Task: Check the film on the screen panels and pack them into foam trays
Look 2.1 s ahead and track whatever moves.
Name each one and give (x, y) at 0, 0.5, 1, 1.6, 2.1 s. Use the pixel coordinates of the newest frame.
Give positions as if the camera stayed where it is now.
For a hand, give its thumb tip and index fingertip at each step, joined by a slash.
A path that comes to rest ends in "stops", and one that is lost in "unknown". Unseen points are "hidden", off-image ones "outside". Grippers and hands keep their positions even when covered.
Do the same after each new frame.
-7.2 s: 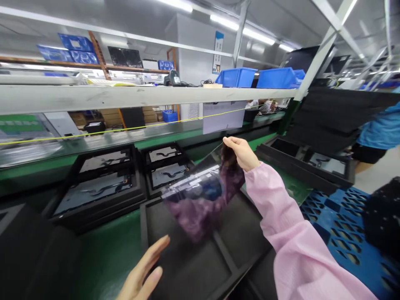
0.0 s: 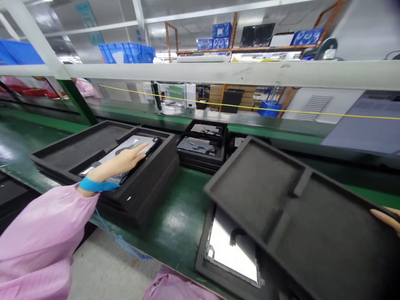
black screen panel: (233, 246) (233, 246) (233, 246) (236, 223) (243, 229)
left hand: (143, 155)/(147, 144) (185, 215)/(194, 196) (179, 221)/(186, 210) (201, 226)/(207, 218) (202, 225)/(208, 219)

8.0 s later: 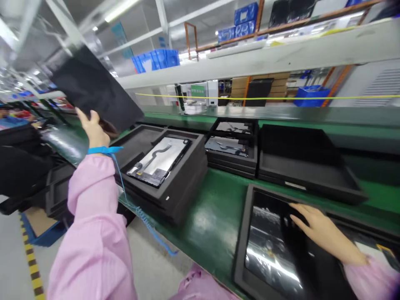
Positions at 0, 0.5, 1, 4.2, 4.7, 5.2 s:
black screen panel: (97, 90) (134, 146) hidden hidden hidden hidden
black screen panel: (284, 250) (284, 250) (289, 249) (273, 242) (271, 243) (268, 245)
clear protective film: (284, 250) (284, 250) (289, 249) (273, 242) (271, 243) (268, 245)
left hand: (97, 110)/(76, 107) (121, 130)/(120, 132) (156, 153)/(157, 143) (259, 219)/(248, 209) unknown

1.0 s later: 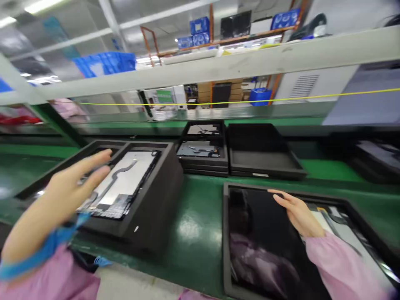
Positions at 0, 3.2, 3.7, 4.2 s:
black screen panel: (266, 242) (253, 235) (251, 239) (248, 244)
black foam tray with panels: (375, 160) hidden hidden outside
clear protective film: (266, 242) (253, 235) (251, 239) (248, 244)
left hand: (112, 176)/(113, 163) (238, 216)/(228, 208) unknown

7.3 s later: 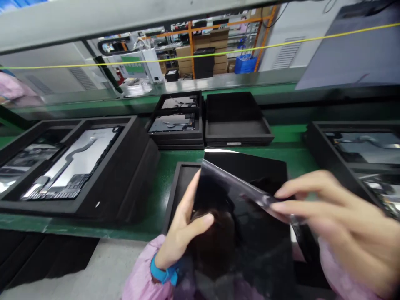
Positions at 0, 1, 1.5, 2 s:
black screen panel: (244, 229) (218, 219) (220, 218) (205, 216)
clear protective film: (244, 229) (210, 212) (213, 212) (193, 162)
left hand: (215, 214)/(202, 170) (187, 203)/(177, 171) (185, 186)/(180, 163) (173, 182)/(162, 158)
right hand: (302, 214)/(278, 202) (270, 268)/(256, 267) (249, 240)/(253, 240) (234, 159)/(246, 174)

